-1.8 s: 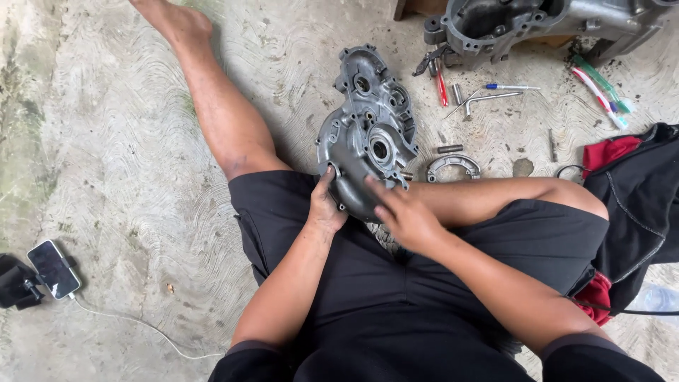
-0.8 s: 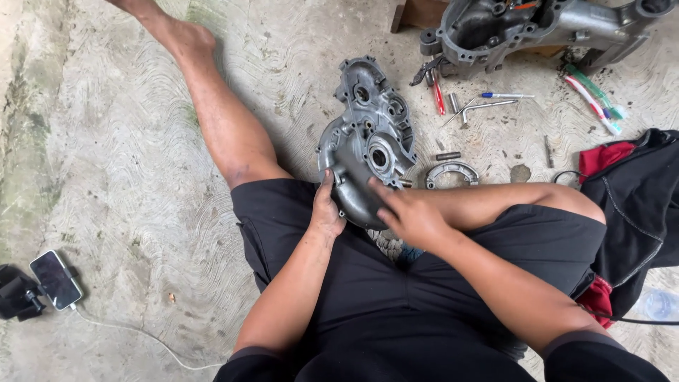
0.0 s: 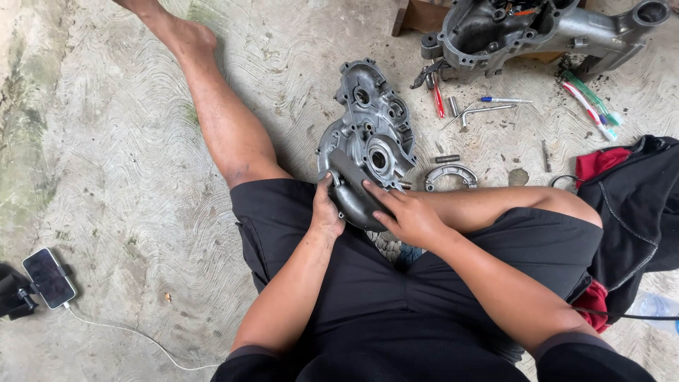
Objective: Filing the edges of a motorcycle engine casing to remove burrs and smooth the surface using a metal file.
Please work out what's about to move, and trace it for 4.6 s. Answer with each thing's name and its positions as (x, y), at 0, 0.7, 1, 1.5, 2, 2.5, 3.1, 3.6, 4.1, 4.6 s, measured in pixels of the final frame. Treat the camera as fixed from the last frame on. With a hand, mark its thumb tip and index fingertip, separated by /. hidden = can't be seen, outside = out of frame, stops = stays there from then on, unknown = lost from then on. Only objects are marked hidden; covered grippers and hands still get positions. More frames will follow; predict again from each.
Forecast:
flat metal file: (361, 186) (368, 175) (362, 185) (363, 185) (366, 180) (376, 172) (362, 190) stops

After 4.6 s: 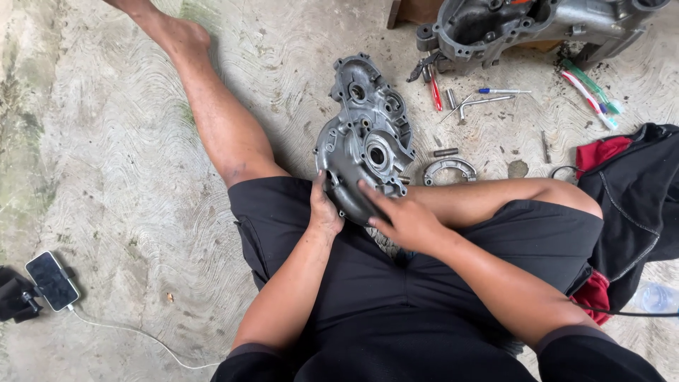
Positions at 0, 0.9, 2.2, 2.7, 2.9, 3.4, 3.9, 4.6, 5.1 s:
flat metal file: (358, 186) (378, 171) (373, 173) (372, 173) (374, 172) (373, 174) (366, 182) (366, 183) (376, 177)

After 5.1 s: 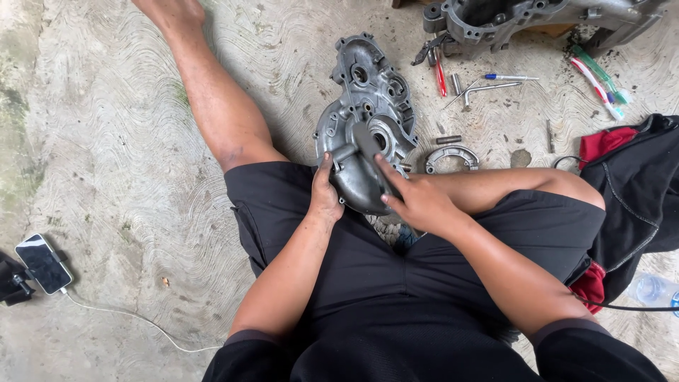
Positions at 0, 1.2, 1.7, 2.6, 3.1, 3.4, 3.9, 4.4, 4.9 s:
flat metal file: (377, 160) (377, 155) (383, 137) (414, 159) (404, 150) (424, 168) (408, 152) (382, 153) (389, 197)
right hand: (386, 198)/(381, 160) (378, 186)/(379, 147) (376, 169)/(383, 130) (405, 172)/(410, 142) (399, 164)/(401, 131) (419, 185)/(422, 155) (401, 161)/(404, 132) (385, 174)/(380, 138) (385, 211)/(385, 171)

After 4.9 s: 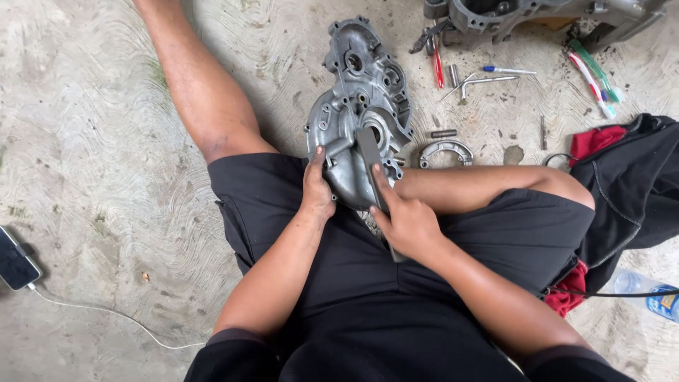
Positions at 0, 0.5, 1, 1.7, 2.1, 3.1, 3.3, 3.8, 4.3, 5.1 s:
flat metal file: (379, 189) (377, 128) (365, 149) (369, 171) (344, 122) (367, 176) (367, 171) (363, 175) (357, 178) (354, 176)
right hand: (375, 204)/(375, 161) (371, 156)/(378, 117) (370, 184)/(368, 144) (377, 192)/(368, 156) (352, 156)/(344, 116) (370, 201)/(367, 156) (372, 198)/(370, 154) (374, 202)/(367, 159) (372, 204)/(365, 163) (372, 207)/(360, 167)

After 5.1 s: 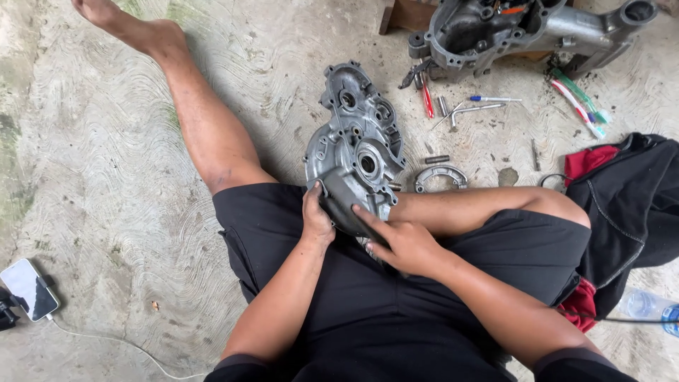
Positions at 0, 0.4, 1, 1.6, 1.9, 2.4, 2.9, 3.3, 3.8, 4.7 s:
gray engine casing half: (354, 147) (347, 145) (335, 135) (336, 140) (342, 137) (347, 135) stops
flat metal file: (355, 212) (362, 229) (365, 202) (356, 213) (357, 208) (362, 195) (362, 201) (369, 204) (360, 209) (368, 205)
left hand: (316, 181)/(327, 188) (296, 164)/(313, 169) (292, 166)/(303, 160) (296, 166)/(304, 160) (300, 170)/(313, 170) (313, 172)/(326, 186) (320, 172)/(325, 191) (321, 172)/(322, 193) (320, 173)/(323, 190) (318, 173)/(319, 180)
right hand: (373, 240)/(361, 204) (379, 252)/(359, 221) (377, 234)/(369, 202) (379, 238)/(364, 212) (378, 232)/(371, 209) (371, 232)/(381, 220) (367, 234)/(369, 209) (374, 240)/(372, 207) (374, 243)/(379, 211) (384, 239)/(386, 215)

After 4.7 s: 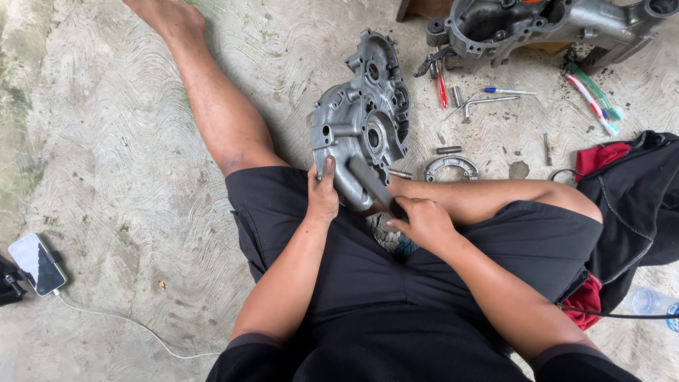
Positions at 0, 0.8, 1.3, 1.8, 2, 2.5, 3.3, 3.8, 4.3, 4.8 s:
flat metal file: (378, 190) (379, 189) (372, 202) (373, 193) (371, 192) (382, 196) (379, 206) (381, 199) (377, 193) (370, 203)
right hand: (393, 225)/(396, 202) (393, 219)/(399, 199) (390, 223)/(394, 203) (391, 223)/(398, 206) (391, 222)/(399, 204) (386, 231)/(398, 214) (390, 234)/(395, 215) (386, 232)/(395, 215) (388, 230)/(394, 212) (390, 226)/(396, 206)

